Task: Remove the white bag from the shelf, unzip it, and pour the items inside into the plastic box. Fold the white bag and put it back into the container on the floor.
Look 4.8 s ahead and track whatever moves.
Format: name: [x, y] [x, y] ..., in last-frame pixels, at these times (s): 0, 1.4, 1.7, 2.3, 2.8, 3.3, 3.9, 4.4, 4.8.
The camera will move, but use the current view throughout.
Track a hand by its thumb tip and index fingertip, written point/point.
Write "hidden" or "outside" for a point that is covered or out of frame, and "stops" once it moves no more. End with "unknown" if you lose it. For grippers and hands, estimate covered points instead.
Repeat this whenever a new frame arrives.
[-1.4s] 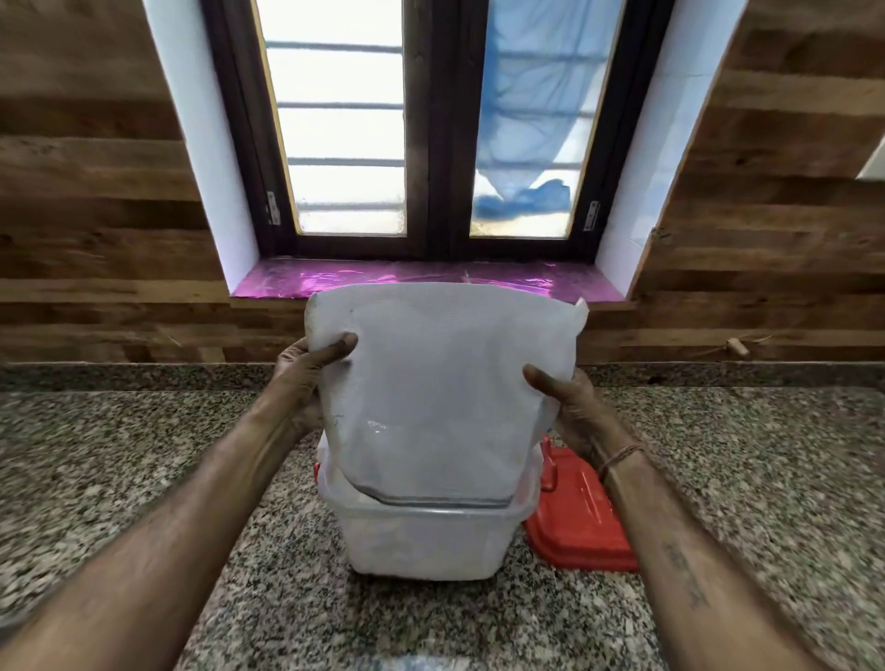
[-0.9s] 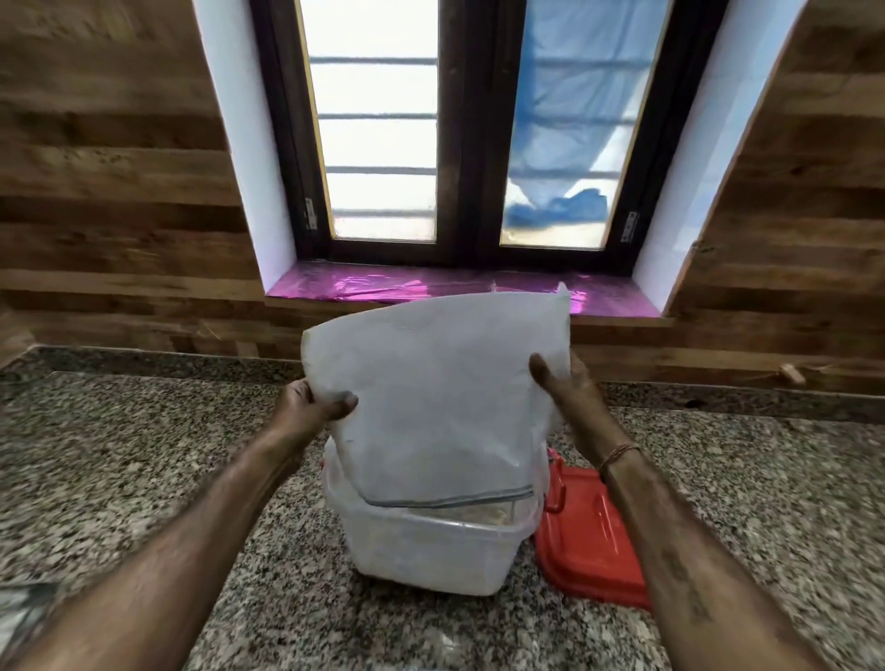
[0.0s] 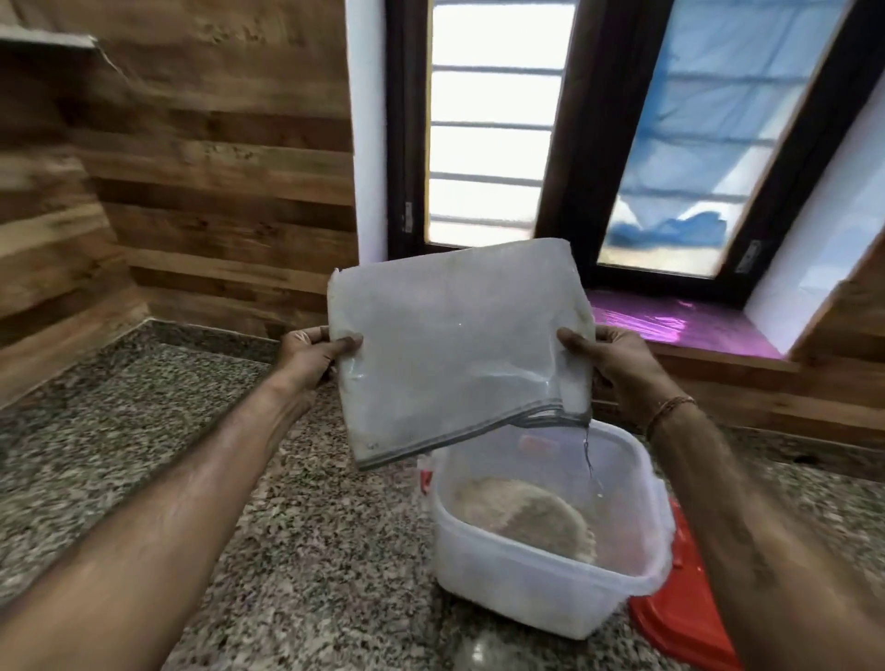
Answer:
white plastic bag: [463, 349] [296, 516] [296, 504] stops
red plastic lid: [687, 602] [687, 602] [687, 602] [687, 602] [697, 587] [705, 579] [742, 457] [549, 476] [549, 472]
left hand: [361, 342]/[354, 338] [252, 439]/[227, 425] [329, 382]/[308, 363] [675, 506]/[623, 486] [692, 504]/[657, 529] [688, 501]/[661, 527] [671, 397]/[626, 390] [494, 443]/[448, 411] [489, 428]/[456, 405]
right hand: [559, 335]/[557, 338] [341, 433]/[368, 415] [381, 383]/[397, 368] [734, 523]/[763, 515] [750, 628]/[816, 608] [781, 593]/[805, 597] [846, 485]/[840, 473] [623, 464]/[639, 474] [619, 460]/[653, 480]

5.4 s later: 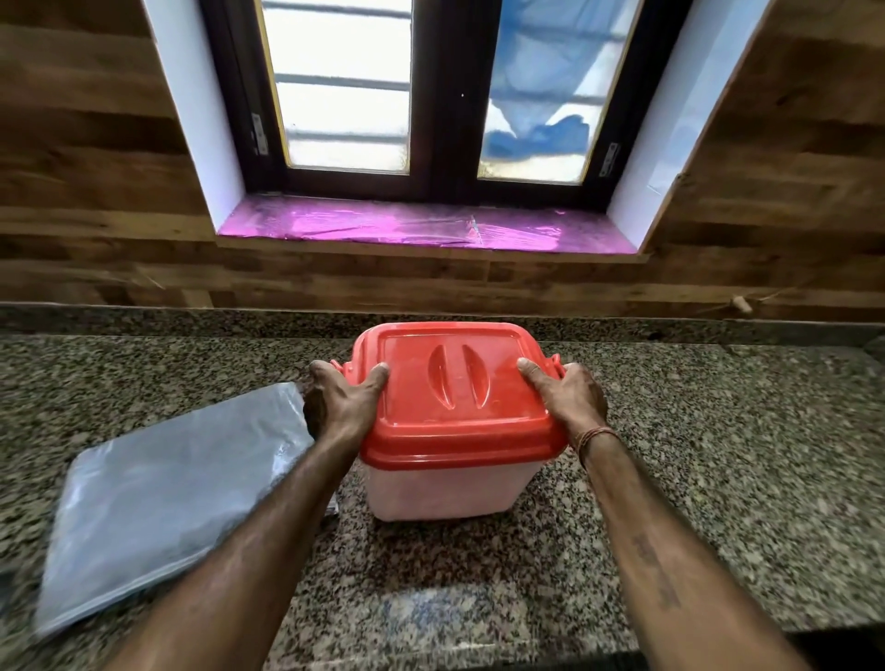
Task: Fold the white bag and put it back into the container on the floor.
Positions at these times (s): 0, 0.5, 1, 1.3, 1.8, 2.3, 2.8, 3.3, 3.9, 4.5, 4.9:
white plastic bag: [173, 498] [173, 498] [173, 498] [173, 498] [173, 498] [173, 498] [193, 486] [234, 473] [244, 511] [218, 415] [214, 500]
red plastic lid: [456, 387] [455, 388] [460, 313] [464, 289] stops
translucent plastic box: [449, 484] [446, 488] [453, 401] [456, 370] [454, 374] [467, 354] stops
left hand: [383, 363]/[330, 364] [382, 365]/[348, 368] [404, 293]/[394, 319] [413, 270]/[402, 294] [413, 259]/[398, 287] [227, 417]/[172, 432] [96, 507]/[86, 516] [141, 517]/[87, 496] [169, 499]/[162, 501] [130, 387]/[134, 422] [138, 516]/[112, 529]
right hand: [518, 353]/[550, 377] [526, 364]/[544, 361] [521, 300]/[524, 321] [517, 275]/[522, 294] [513, 271]/[514, 294] [325, 412]/[353, 385] [301, 461]/[307, 475] [286, 488]/[291, 487] [325, 497]/[325, 497] [312, 384]/[308, 410] [290, 515]/[314, 520]

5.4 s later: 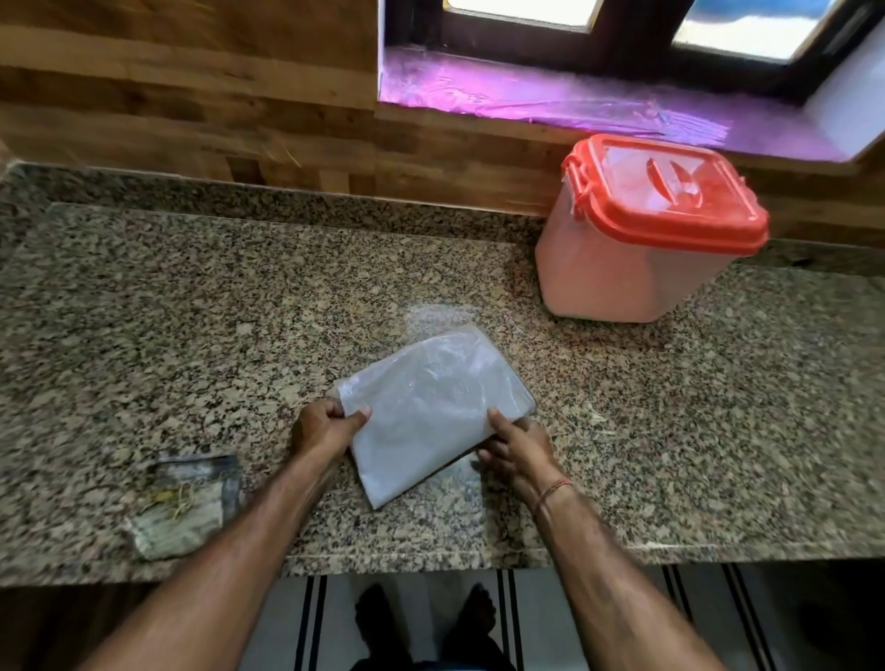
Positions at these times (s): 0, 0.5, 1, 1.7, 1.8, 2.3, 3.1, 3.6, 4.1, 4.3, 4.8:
white plastic bag: [431, 411] [436, 409] [441, 409] [426, 425] [423, 423] [421, 346] [412, 434] [343, 401] outside outside outside
left hand: [370, 412]/[357, 420] [353, 376]/[348, 397] [359, 429]/[356, 434] [386, 419]/[376, 418] [384, 405]/[376, 412] [377, 320]/[377, 353] [396, 434]/[371, 433] [313, 430]/[302, 426] outside outside outside
right hand: [487, 416]/[490, 421] [470, 439]/[475, 433] [462, 441]/[466, 441] [474, 427]/[470, 426] [473, 426]/[468, 424] [480, 337]/[470, 365] [447, 434]/[465, 441] [394, 404]/[399, 405] outside outside outside

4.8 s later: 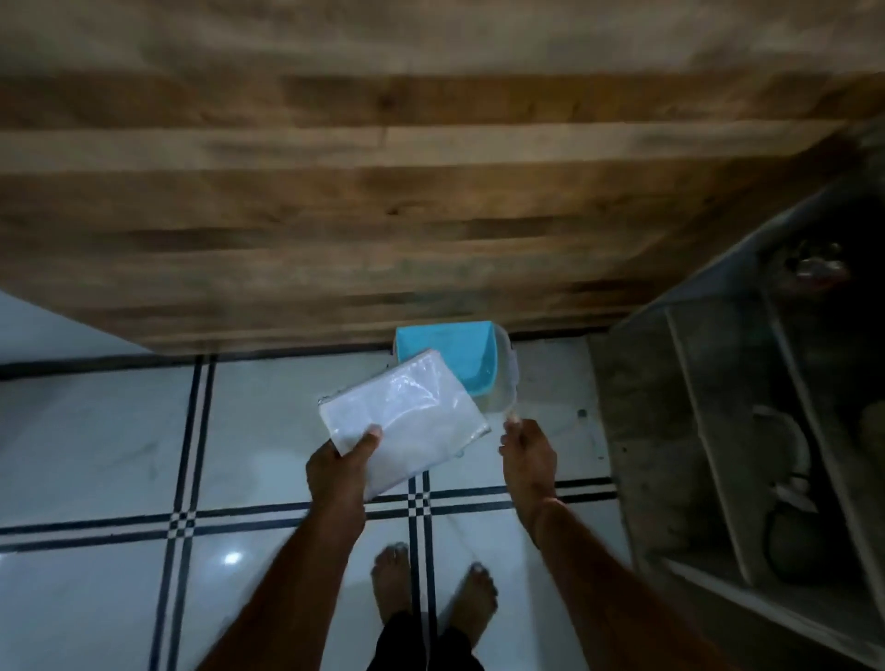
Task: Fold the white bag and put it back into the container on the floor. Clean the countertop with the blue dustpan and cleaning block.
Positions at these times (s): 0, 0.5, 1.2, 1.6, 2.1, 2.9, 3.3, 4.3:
white plastic bag: [404, 418] [400, 379] [451, 373] [440, 377] [440, 377] [440, 377] [440, 377] hidden
blue dustpan: [454, 354] [465, 359] [564, 401] [576, 419] outside outside outside outside
left hand: [380, 427]/[368, 427] [391, 389]/[383, 390] [442, 376]/[427, 374] [462, 376]/[440, 358] [832, 498]/[787, 390] outside outside outside
right hand: [509, 421]/[499, 439] [439, 419]/[445, 429] [544, 462]/[543, 465] [566, 477]/[563, 502] outside outside outside outside

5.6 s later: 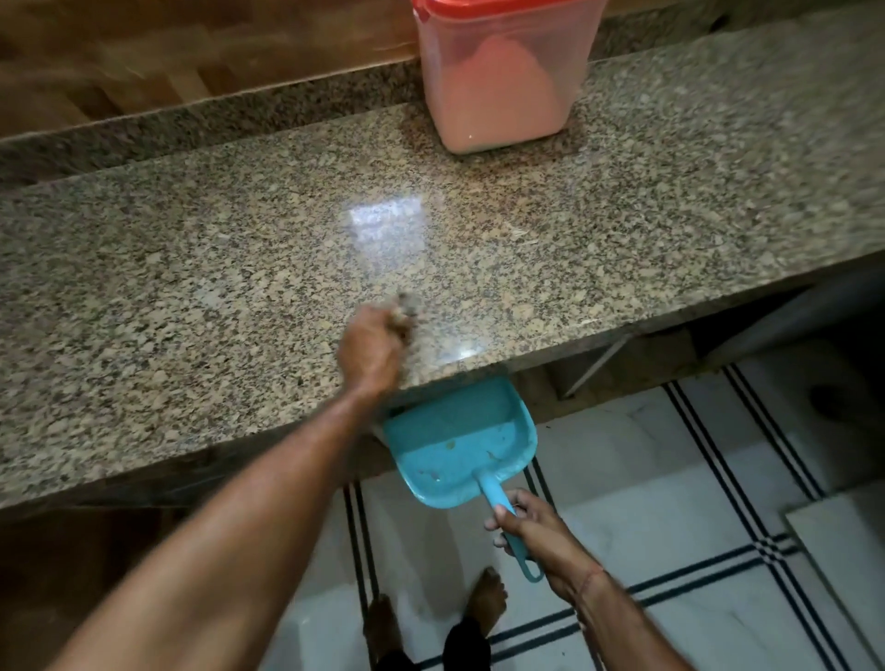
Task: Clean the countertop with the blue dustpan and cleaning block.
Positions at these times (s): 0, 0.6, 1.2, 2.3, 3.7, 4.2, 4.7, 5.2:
blue dustpan: [460, 443] [503, 419] [507, 404] [557, 416] [653, 402] [674, 387] stops
small grey-green cleaning pad: [400, 313] [437, 295] [436, 253] [521, 245] [583, 165] [591, 164] [752, 194] [759, 265]
left hand: [403, 311]/[399, 318] [438, 288]/[430, 298] [446, 253]/[444, 254] [530, 253]/[531, 257] [590, 168]/[582, 191] [600, 158]/[582, 180] [754, 193]/[751, 213] [751, 264]/[745, 275]
right hand: [495, 511]/[492, 509] [536, 483]/[531, 479] [526, 450]/[521, 447] [598, 480]/[591, 489] [711, 463]/[700, 473] [732, 450]/[719, 457] [729, 452]/[716, 457] [720, 458]/[705, 461]

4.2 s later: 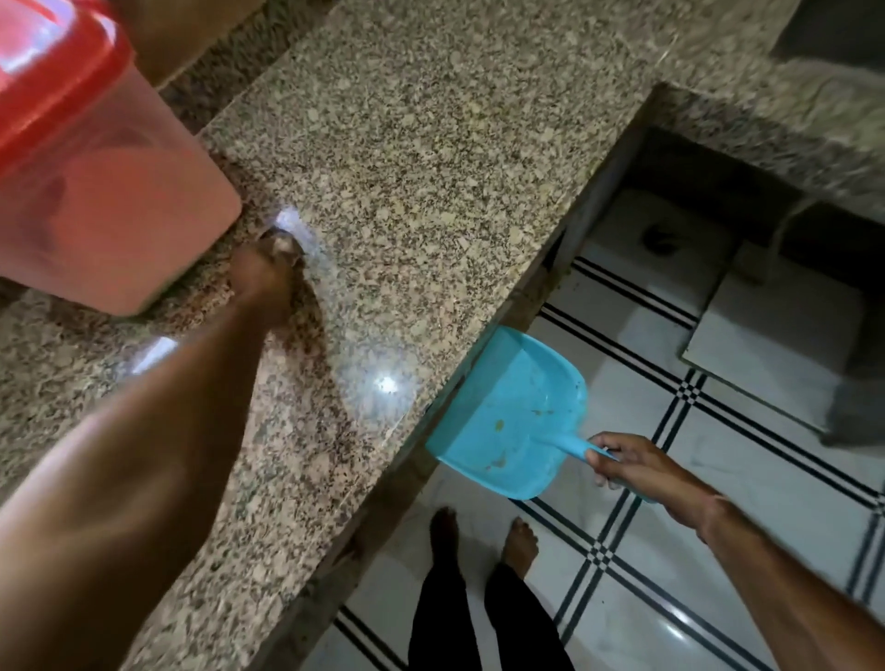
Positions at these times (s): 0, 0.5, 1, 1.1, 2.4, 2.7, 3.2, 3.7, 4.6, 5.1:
blue dustpan: [509, 415] [511, 410] [514, 415] [511, 421] [452, 539] [437, 540] [434, 566] [431, 570] [406, 561] [414, 569]
small grey-green cleaning pad: [282, 245] [439, 215] [498, 268] [474, 302] [319, 457] [233, 502] [317, 473] [303, 440] [356, 476] [371, 513]
left hand: [284, 236]/[290, 260] [442, 209]/[453, 231] [490, 273]/[496, 276] [469, 299]/[479, 300] [307, 462]/[329, 468] [223, 525]/[232, 509] [311, 490]/[313, 477] [290, 453]/[293, 460] [342, 457]/[338, 499] [348, 509]/[360, 508]
right hand: [586, 453]/[581, 463] [585, 455]/[579, 465] [581, 469]/[573, 477] [579, 479]/[571, 487] [522, 617]/[517, 618] [503, 622]/[496, 621] [488, 650]/[485, 651] [496, 648]/[491, 647] [483, 601]/[483, 609] [491, 597]/[491, 609]

